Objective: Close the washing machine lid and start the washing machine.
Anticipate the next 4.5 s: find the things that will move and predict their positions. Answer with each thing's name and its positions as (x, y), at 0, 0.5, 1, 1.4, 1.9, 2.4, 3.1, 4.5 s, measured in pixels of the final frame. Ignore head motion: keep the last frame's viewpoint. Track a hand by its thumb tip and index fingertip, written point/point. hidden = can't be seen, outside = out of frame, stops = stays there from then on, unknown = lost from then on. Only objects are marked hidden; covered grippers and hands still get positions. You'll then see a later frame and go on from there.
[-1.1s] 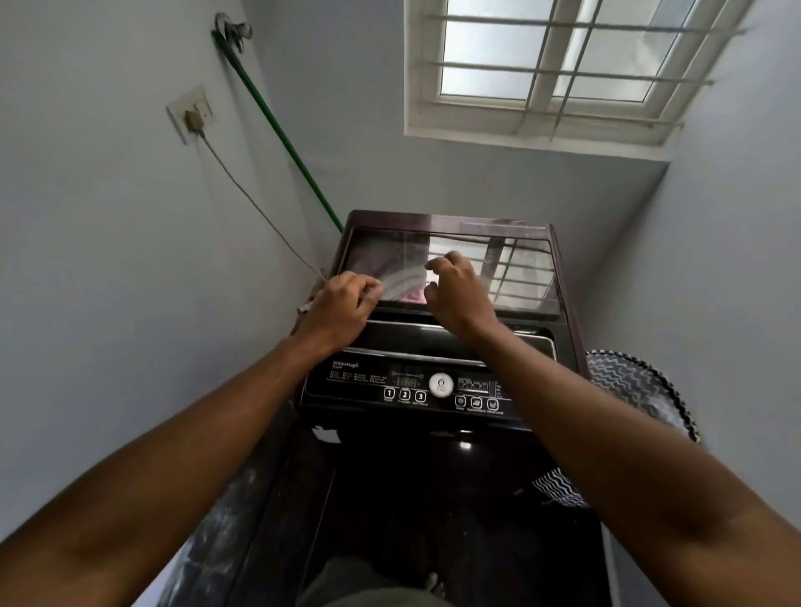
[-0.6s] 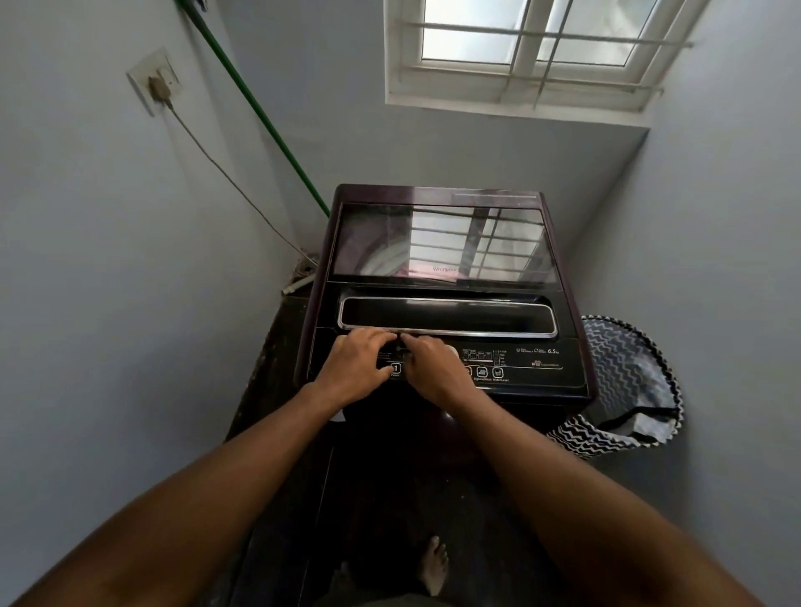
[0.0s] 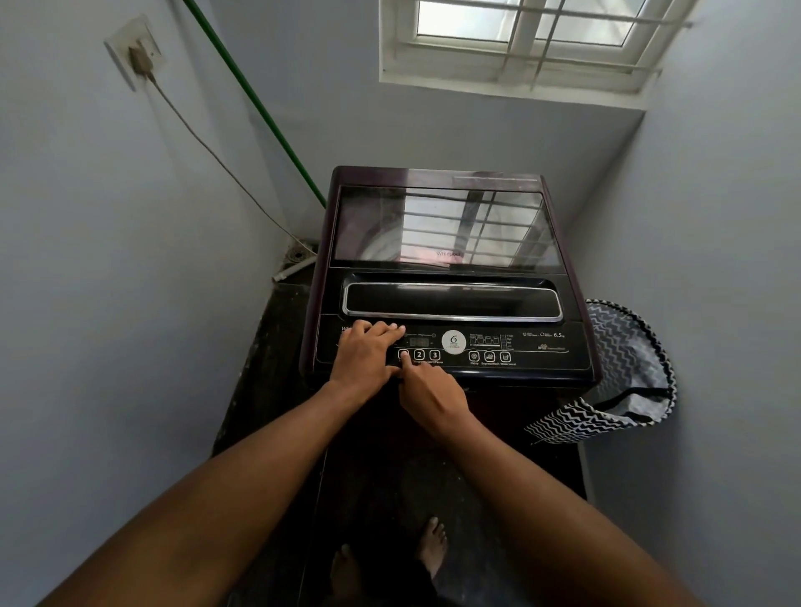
left hand: (402, 365)/(400, 323) (404, 364)/(402, 320) (408, 366)/(404, 322) (424, 370)/(414, 323) (420, 361)/(420, 323) (420, 362)/(421, 324) (425, 367)/(423, 321) (430, 356)/(428, 322)
right hand: (411, 376)/(407, 346) (411, 383)/(405, 347) (419, 384)/(401, 351) (429, 388)/(420, 343) (424, 383)/(418, 344) (418, 366)/(423, 359) (431, 392)/(419, 345) (428, 365)/(439, 354)

